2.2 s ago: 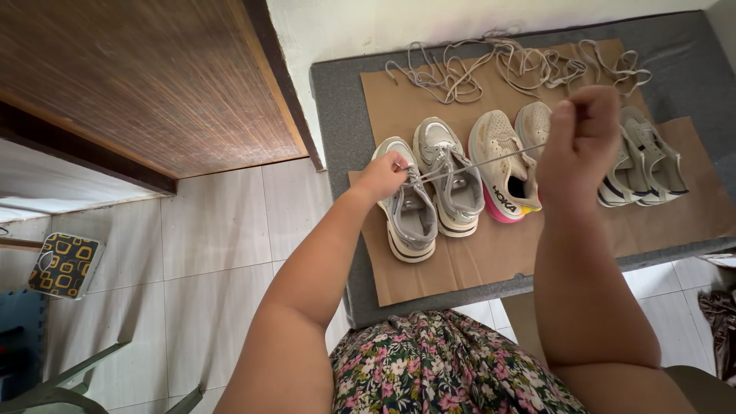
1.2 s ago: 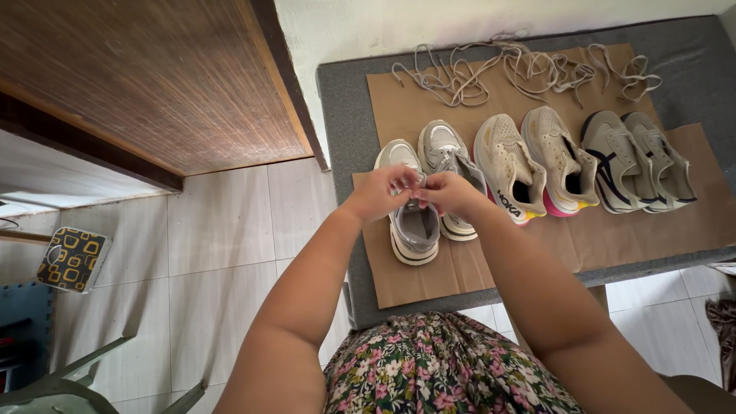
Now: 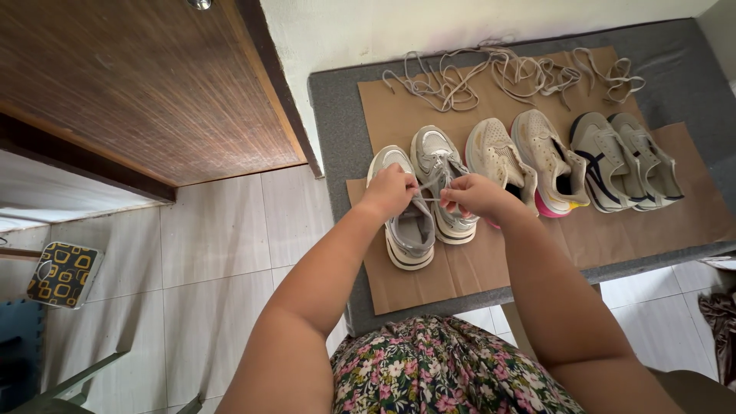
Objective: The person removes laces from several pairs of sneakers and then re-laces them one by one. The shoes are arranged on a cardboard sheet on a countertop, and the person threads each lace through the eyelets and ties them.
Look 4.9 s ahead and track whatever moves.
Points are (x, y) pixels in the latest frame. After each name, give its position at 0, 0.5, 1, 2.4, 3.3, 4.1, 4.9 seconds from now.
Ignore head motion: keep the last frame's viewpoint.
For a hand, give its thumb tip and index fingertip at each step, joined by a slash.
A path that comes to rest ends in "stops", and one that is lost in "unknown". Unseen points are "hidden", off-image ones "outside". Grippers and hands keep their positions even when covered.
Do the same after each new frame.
light grey shoelace: (424, 193) (428, 190) (429, 181) (412, 193) (408, 192) (407, 189) (403, 187)
left hand: (412, 191)/(411, 191) (431, 156)/(428, 159) (418, 121)/(418, 120) (416, 206)/(413, 199) (411, 210)/(413, 202) (420, 213)/(416, 211) (420, 208)/(416, 204)
right hand: (442, 195)/(444, 206) (469, 165)/(484, 158) (476, 142)/(468, 144) (419, 193)/(418, 190) (420, 207)/(417, 203) (416, 196)/(420, 197) (416, 194)/(413, 193)

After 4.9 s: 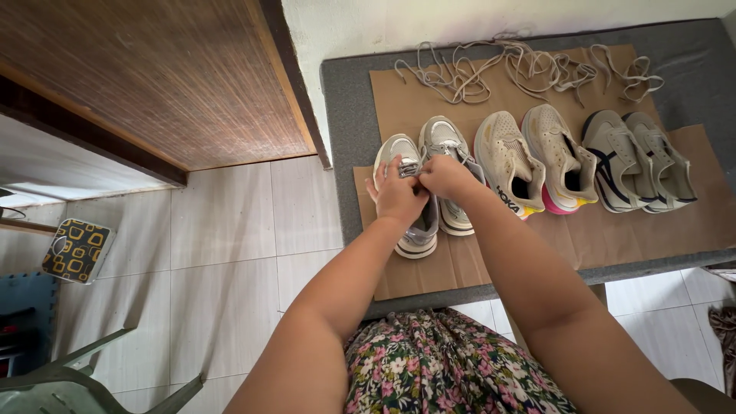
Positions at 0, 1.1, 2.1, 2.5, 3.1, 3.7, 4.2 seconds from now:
light grey shoelace: (411, 170) (432, 174) (426, 183) (430, 187) (419, 176) (404, 182) (421, 188)
left hand: (426, 193)/(423, 189) (419, 167)/(421, 154) (408, 189)/(409, 160) (419, 198)/(414, 185) (406, 134)/(403, 139) (380, 110)/(387, 117) (407, 194)/(384, 187)
right hand: (423, 178)/(420, 177) (454, 175)/(449, 181) (438, 215)/(447, 226) (436, 208)/(445, 221) (458, 105)/(446, 114) (420, 150)/(426, 118) (471, 63)/(461, 78)

